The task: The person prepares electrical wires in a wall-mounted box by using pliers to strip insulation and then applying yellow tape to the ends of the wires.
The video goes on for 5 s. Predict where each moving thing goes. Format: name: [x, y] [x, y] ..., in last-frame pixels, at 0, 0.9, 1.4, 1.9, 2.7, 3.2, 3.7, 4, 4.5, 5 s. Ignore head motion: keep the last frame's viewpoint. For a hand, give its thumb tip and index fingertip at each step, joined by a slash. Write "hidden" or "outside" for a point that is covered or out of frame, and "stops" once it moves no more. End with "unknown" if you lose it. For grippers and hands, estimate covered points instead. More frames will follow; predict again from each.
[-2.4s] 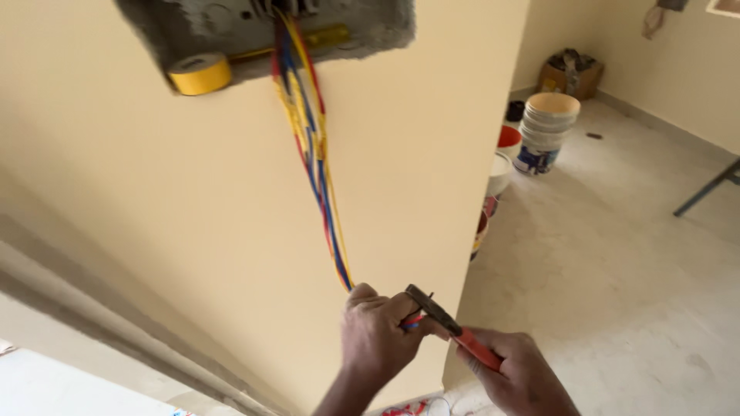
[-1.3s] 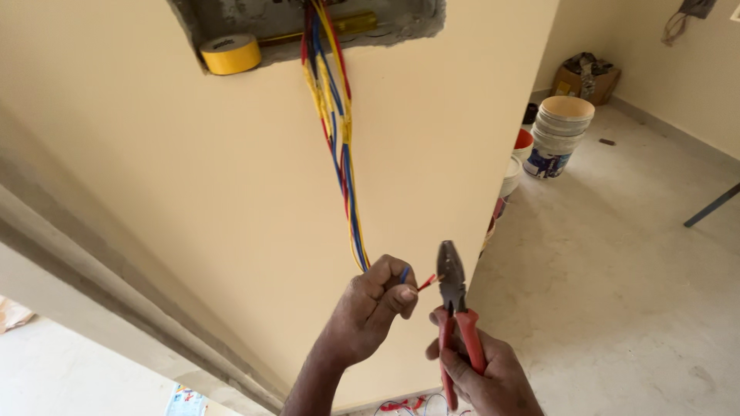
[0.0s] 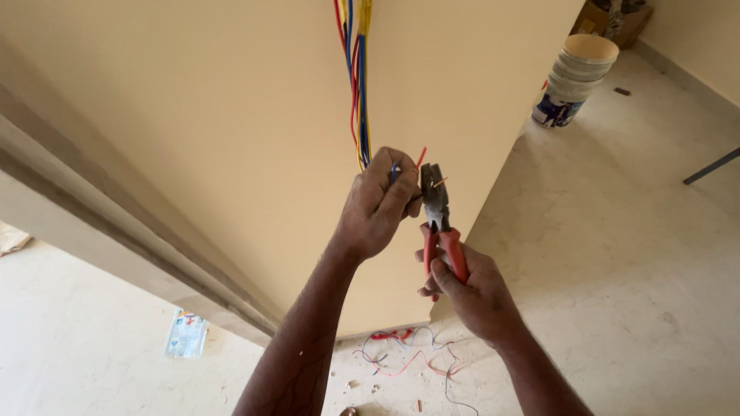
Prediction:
red-handled pliers: [439, 229] [447, 244] [451, 248] [454, 259] [465, 252] [496, 227] [463, 248] [469, 251] [450, 259] [443, 263]
bundle of colored electrical wires: [360, 98] [353, 104] [354, 104] [346, 99] [354, 97] [350, 103] [326, 105] [339, 93] [337, 88] [344, 95]
left hand: [407, 171]/[409, 179] [417, 208]/[415, 216] [416, 218]/[412, 224] [416, 239]/[409, 235] [438, 206]/[418, 221] [411, 244]/[409, 229] [410, 217]/[421, 208] [431, 273]/[432, 270] [408, 235]/[409, 234] [414, 237]/[405, 241]
right hand: [435, 261]/[427, 238] [443, 271]/[440, 242] [453, 272]/[449, 243] [453, 279]/[456, 270] [461, 262]/[440, 260] [437, 241]/[450, 227] [421, 262]/[428, 253] [448, 266]/[452, 248] [446, 285]/[445, 248] [443, 283]/[436, 271]

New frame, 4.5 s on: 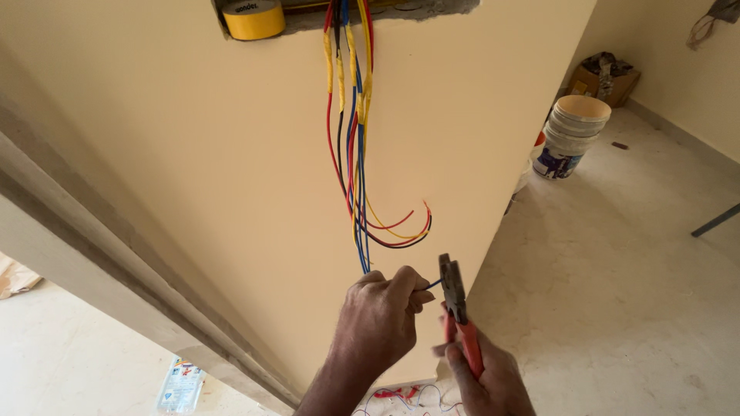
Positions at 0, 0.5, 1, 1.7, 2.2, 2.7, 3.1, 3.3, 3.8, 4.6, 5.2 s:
red-handled pliers: [458, 320] [450, 323] [460, 321] [463, 315] [466, 337] [453, 342] [452, 340] [457, 343] [457, 343] [520, 303] [475, 255]
bundle of colored electrical wires: [354, 156] [360, 163] [361, 160] [364, 146] [358, 154] [358, 154] [365, 153] [355, 153] [366, 152] [376, 155] [387, 161]
left hand: [415, 295]/[417, 294] [422, 298]/[413, 301] [429, 297]/[421, 305] [444, 276]/[432, 290] [332, 219]/[358, 196] [346, 183]/[334, 175] [363, 133]/[338, 119] [336, 93]/[338, 91] [348, 128]/[358, 113] [414, 248]/[427, 262] [416, 324]/[416, 314]
right hand: [453, 348]/[452, 308] [450, 345]/[443, 332] [457, 336]/[461, 332] [460, 322]/[441, 328] [454, 348]/[444, 339] [440, 356]/[436, 342] [439, 359]/[427, 364] [442, 362]/[433, 367] [441, 360]/[433, 366] [481, 338]/[489, 313] [426, 270]/[435, 265]

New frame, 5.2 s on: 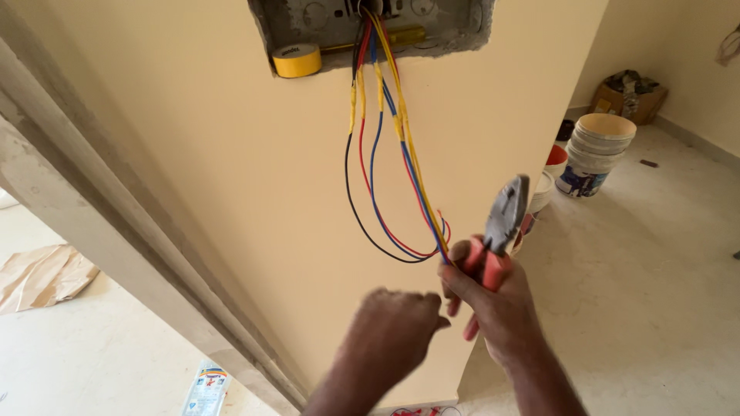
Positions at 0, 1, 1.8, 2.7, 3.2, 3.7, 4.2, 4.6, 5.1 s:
red-handled pliers: [489, 254] [502, 292] [491, 295] [500, 283] [490, 291] [478, 294] [486, 293] [487, 291] [484, 297]
bundle of colored electrical wires: [405, 168] [392, 143] [391, 149] stops
left hand: [434, 320]/[433, 311] [491, 243]/[480, 228] [467, 254]/[465, 249] [493, 252]/[459, 259] [476, 244]/[452, 225] [459, 250]/[436, 252] [469, 255]/[445, 254] [455, 257]/[448, 252] [475, 299]/[451, 269]
right hand: [442, 269]/[451, 264] [482, 328]/[472, 297] [486, 323]/[479, 321] [492, 303]/[477, 300] [480, 315]/[457, 319] [473, 321]/[458, 303] [480, 314]/[468, 299] [481, 312]/[480, 317] [477, 312]/[471, 312]

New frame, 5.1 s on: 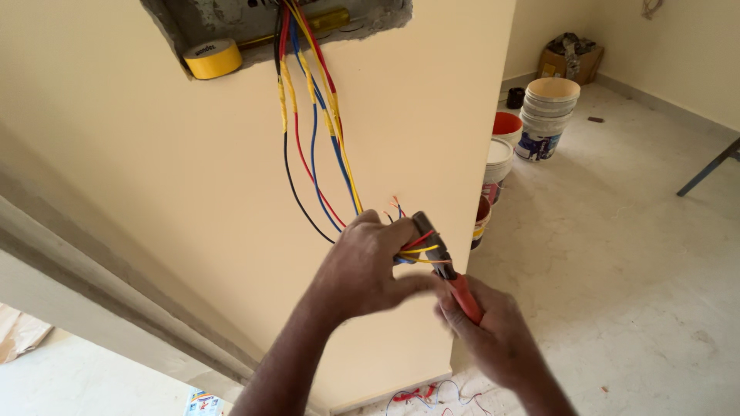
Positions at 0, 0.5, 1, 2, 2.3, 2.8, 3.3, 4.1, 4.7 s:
red-handled pliers: [451, 278] [475, 265] [455, 270] [447, 277] [452, 278] [444, 290] [444, 290] [440, 283] [437, 283]
left hand: [440, 282]/[413, 256] [434, 211]/[427, 225] [410, 221]/[403, 229] [402, 234]/[395, 232] [403, 234]/[396, 234] [407, 236]/[399, 234] [409, 233]/[396, 230] [412, 246]/[414, 242] [416, 243]/[412, 239]
right hand: [445, 294]/[442, 295] [463, 276]/[435, 283] [449, 293]/[431, 296] [443, 300]/[431, 297] [448, 297]/[438, 299] [442, 312]/[422, 307] [441, 314]/[422, 305] [436, 299]/[430, 301] [437, 305]/[419, 306]

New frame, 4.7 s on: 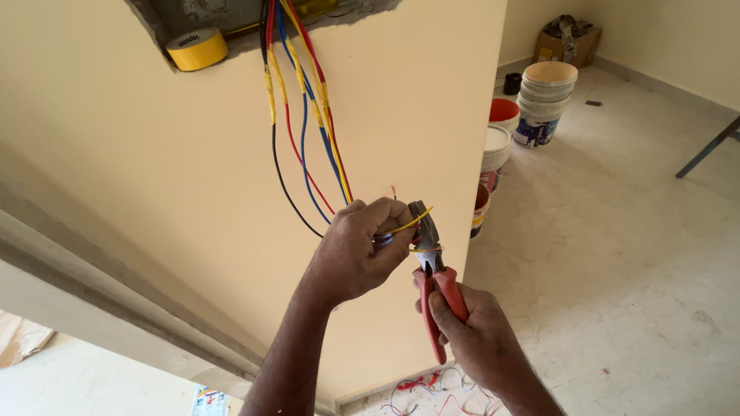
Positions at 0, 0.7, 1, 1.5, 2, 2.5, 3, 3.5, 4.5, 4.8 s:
red-handled pliers: [434, 274] [447, 271] [447, 272] [464, 260] [442, 271] [440, 262] [437, 266] [438, 265] [441, 270] [444, 274]
left hand: [410, 234]/[406, 230] [422, 237]/[418, 235] [431, 267]/[413, 245] [414, 208]/[412, 224] [402, 223]/[393, 216] [401, 226]/[383, 242] [398, 246]/[395, 246] [403, 236]/[391, 244] [404, 248]/[393, 249] [432, 275]/[411, 252]
right hand: [434, 295]/[416, 297] [436, 287]/[432, 292] [437, 288]/[439, 291] [457, 265]/[431, 285] [431, 297]/[419, 287] [434, 287]/[422, 260] [432, 285]/[413, 279] [430, 281]/[424, 272] [431, 283]/[431, 288] [431, 292]/[437, 297]

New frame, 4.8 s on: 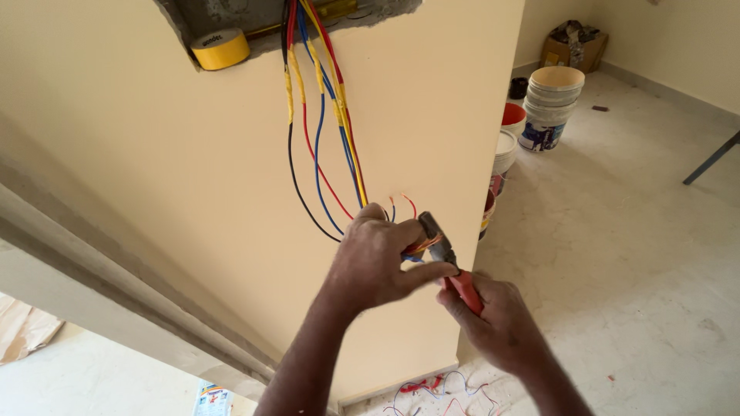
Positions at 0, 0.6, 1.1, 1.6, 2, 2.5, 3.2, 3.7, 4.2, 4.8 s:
red-handled pliers: [454, 273] [461, 251] [457, 268] [458, 275] [465, 273] [443, 271] [440, 269] [452, 267] [464, 254] [453, 261]
bundle of colored electrical wires: [338, 141] [331, 140] [334, 138] [321, 141] [327, 144] [327, 143] [325, 139] [325, 144] [325, 140] [331, 142]
left hand: [443, 273]/[422, 250] [432, 225]/[414, 241] [416, 218]/[412, 188] [402, 236]/[394, 215] [369, 206]/[372, 201] [407, 218]/[402, 208] [412, 236]/[398, 236] [430, 252]/[411, 242] [431, 211]/[407, 235] [423, 217]/[412, 220]
right hand: [442, 290]/[447, 295] [461, 280]/[463, 293] [449, 294]/[429, 300] [448, 296]/[431, 307] [453, 298]/[436, 304] [438, 301]/[425, 299] [436, 286]/[433, 284] [448, 280]/[450, 288] [459, 267]/[438, 281] [443, 288]/[429, 271]

